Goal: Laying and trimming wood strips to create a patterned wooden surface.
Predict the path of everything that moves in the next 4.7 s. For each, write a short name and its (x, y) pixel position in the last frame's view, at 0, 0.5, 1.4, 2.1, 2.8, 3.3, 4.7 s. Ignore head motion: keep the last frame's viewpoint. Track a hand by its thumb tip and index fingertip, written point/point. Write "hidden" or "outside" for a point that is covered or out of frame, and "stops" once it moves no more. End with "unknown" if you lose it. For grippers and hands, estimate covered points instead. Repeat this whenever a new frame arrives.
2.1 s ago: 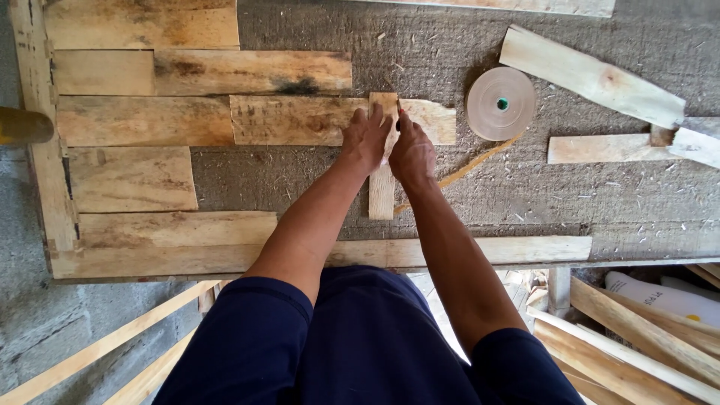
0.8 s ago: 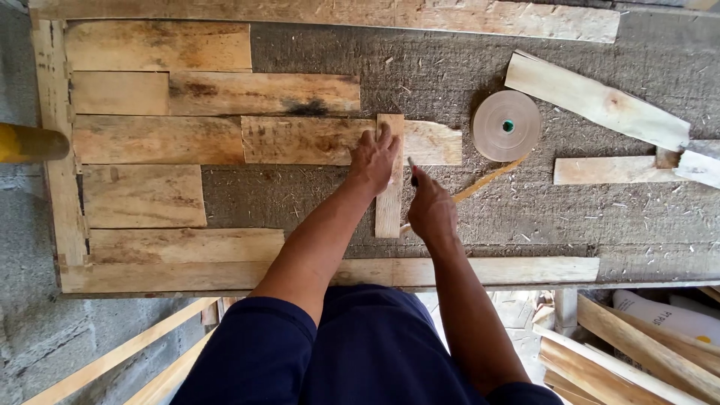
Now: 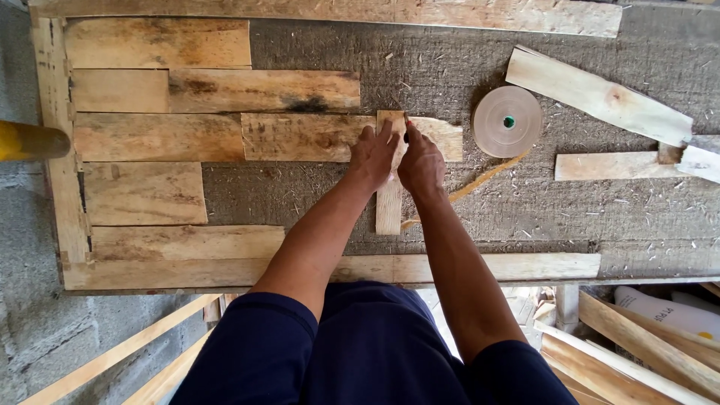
red utility knife: (406, 130) (404, 157) (409, 136) (408, 151) (416, 159) (406, 138) (412, 148)
left hand: (369, 165)/(393, 133) (372, 174)/(395, 132) (369, 169)/(395, 129) (374, 179)/(396, 133) (369, 173)/(397, 136) (372, 183)/(394, 140) (371, 176)/(398, 134)
right hand: (418, 150)/(410, 127) (414, 172)/(407, 155) (423, 160)/(418, 128) (417, 165)/(409, 144) (425, 172)/(420, 151) (418, 157)/(412, 130) (419, 164)/(417, 146)

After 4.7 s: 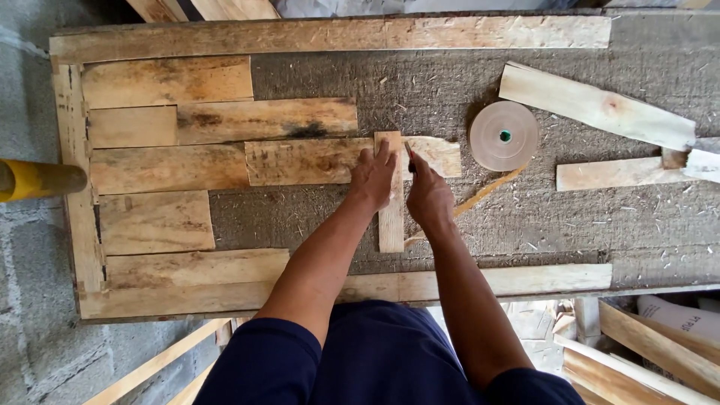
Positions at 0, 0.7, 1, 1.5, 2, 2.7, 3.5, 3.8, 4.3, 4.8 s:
red utility knife: (411, 161) (405, 162) (409, 179) (429, 204) (409, 196) (567, 212) (491, 172) (433, 154) (436, 156) (444, 158)
narrow wooden straightedge: (390, 191) (392, 190) (396, 190) (396, 190) (395, 189) (569, 193) (553, 213) stops
left hand: (373, 190)/(397, 149) (374, 180)/(392, 149) (378, 195)/(399, 152) (376, 190)/(398, 148) (379, 178)/(372, 134) (327, 177)/(309, 153) (349, 217)/(324, 188) (355, 226)/(331, 194) stops
right hand: (419, 176)/(416, 159) (416, 181)/(409, 158) (418, 190)/(411, 172) (423, 223)/(430, 207) (384, 225)/(417, 198) (531, 208)/(574, 214) (480, 183)/(488, 175) (436, 169)/(442, 164) (445, 173)/(449, 164) (446, 172)/(456, 155)

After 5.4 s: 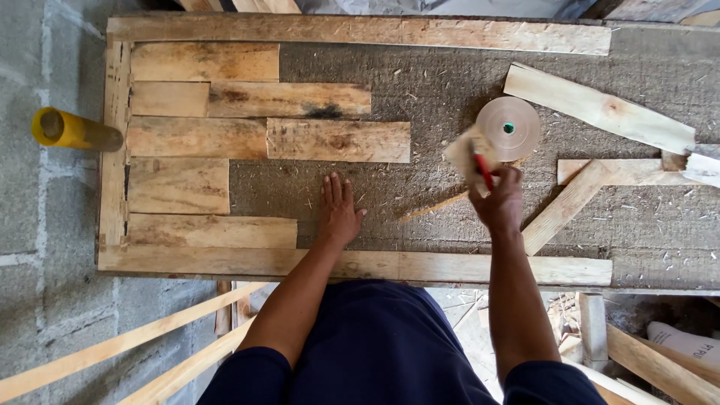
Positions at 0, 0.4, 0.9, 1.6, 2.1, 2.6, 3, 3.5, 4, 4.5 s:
red utility knife: (483, 169) (585, 205) (530, 211) (421, 268) (453, 269) (569, 202) (630, 140) (635, 125) (625, 110) (557, 89)
short wood veneer offcut: (470, 153) (587, 179) (573, 174) stops
long pale wood strip with knot: (600, 108) (600, 108) (600, 108) (600, 108) (600, 108) (600, 108) (600, 108) (594, 92) (590, 93) (611, 86)
left hand: (365, 209)/(345, 178) (407, 220)/(396, 186) (366, 261)/(349, 226) (342, 279)/(339, 241) (342, 279)/(338, 238) (397, 246)/(386, 214) (410, 244)/(386, 204) (418, 241)/(391, 201) stops
right hand: (474, 184)/(500, 172) (566, 197)/(602, 208) (518, 216)/(533, 209) (417, 276)/(424, 274) (442, 275)/(446, 280) (541, 207)/(550, 200) (602, 139)/(612, 134) (611, 125)/(621, 119) (605, 115)/(625, 115) (555, 120)/(568, 69)

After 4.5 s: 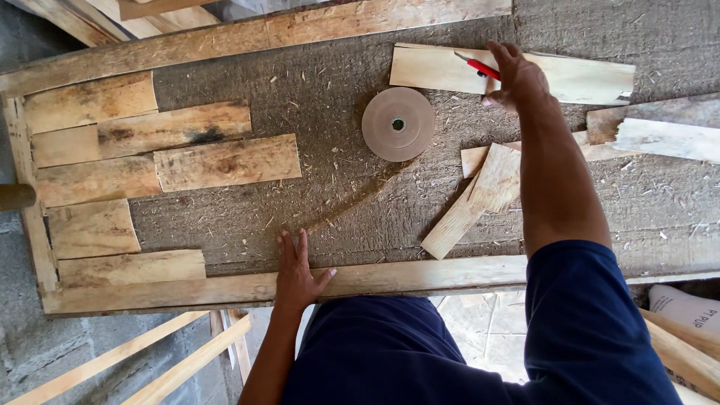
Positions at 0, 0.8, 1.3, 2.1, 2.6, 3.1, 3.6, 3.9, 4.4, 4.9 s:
red utility knife: (483, 69) (483, 88) (364, 201) (280, 227) (285, 240) (265, 232) (254, 223) (253, 211) (253, 206) (253, 204)
long pale wood strip with knot: (512, 74) (520, 88) (379, 193) (192, 219) (208, 248) (186, 235) (178, 220) (181, 212) stops
left hand: (336, 268)/(299, 228) (328, 256)/(291, 225) (259, 200)/(257, 196) (127, 218)/(133, 216) (142, 244)/(143, 245) (109, 235)/(111, 225) (124, 222)/(113, 202) (123, 222)/(112, 203) (127, 223)/(124, 207) (120, 227)/(122, 208)
right hand: (486, 108)/(494, 42) (490, 105)/(509, 62) (367, 199)/(372, 174) (264, 232)/(270, 223) (267, 248)/(273, 245) (247, 240)/(254, 239) (240, 227)/(247, 224) (240, 218)/(248, 213) stops

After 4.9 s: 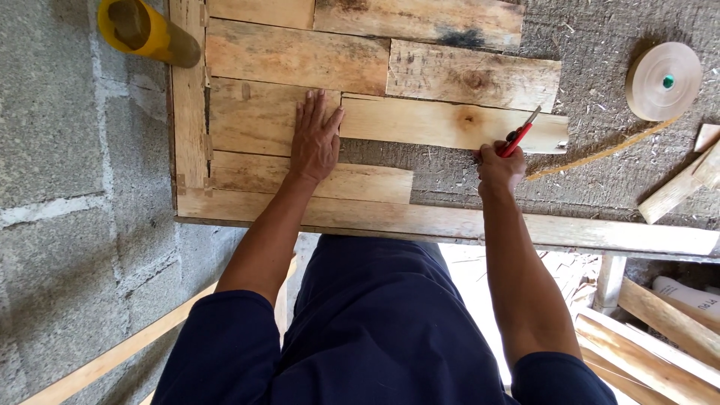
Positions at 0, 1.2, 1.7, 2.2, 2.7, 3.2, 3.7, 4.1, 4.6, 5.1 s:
red utility knife: (518, 137) (505, 135) (464, 130) (462, 132) (463, 133) (461, 132) (462, 131) (476, 134) (570, 165) (558, 164)
left hand: (337, 129)/(341, 106) (352, 133)/(343, 104) (353, 132)/(342, 102) (352, 132)/(343, 102) (339, 125)/(341, 106) (347, 129)/(344, 103) (401, 126)/(409, 105) (431, 137)/(412, 99) stops
right hand: (485, 146)/(497, 143) (484, 148)/(495, 145) (453, 146)/(473, 115) (452, 146)/(473, 117) (450, 149)/(473, 119) (449, 150)/(471, 119) (451, 148)/(473, 118) (466, 149)/(483, 123) (561, 173)/(573, 162) (552, 173)/(559, 163)

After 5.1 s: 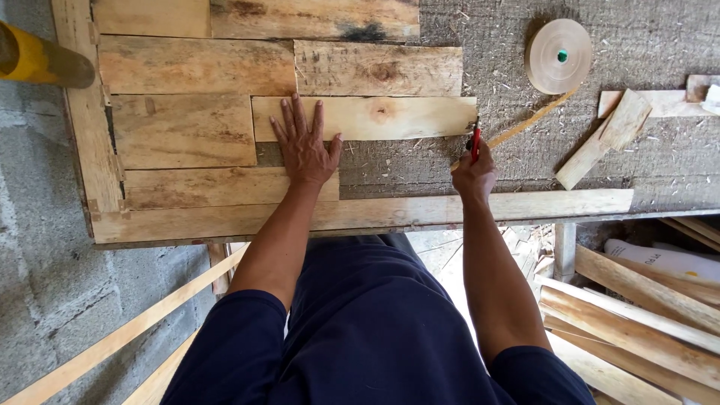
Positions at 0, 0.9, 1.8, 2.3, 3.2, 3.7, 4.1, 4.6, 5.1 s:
red utility knife: (475, 142) (584, 172) (561, 194) (485, 194) (384, 147) (375, 143) (379, 138) (380, 133) (384, 134)
narrow wooden straightedge: (593, 151) (599, 150) (619, 131) (539, 98) (361, 102) (344, 101) (342, 94) (342, 88) (343, 87)
left hand: (341, 131)/(318, 98) (346, 134)/(321, 99) (336, 134)/(327, 105) (329, 132)/(334, 112) (320, 132)/(332, 111) (344, 136)/(335, 107) (350, 148)/(339, 112) (352, 169)/(349, 119) (351, 166)/(349, 119)
right hand: (471, 151)/(476, 140) (547, 178)/(579, 185) (578, 179)/(560, 163) (510, 188)/(481, 165) (370, 164)/(370, 164) (361, 160)/(362, 162) (362, 156)/(367, 158) (362, 152)/(368, 155) (366, 152)/(370, 155)

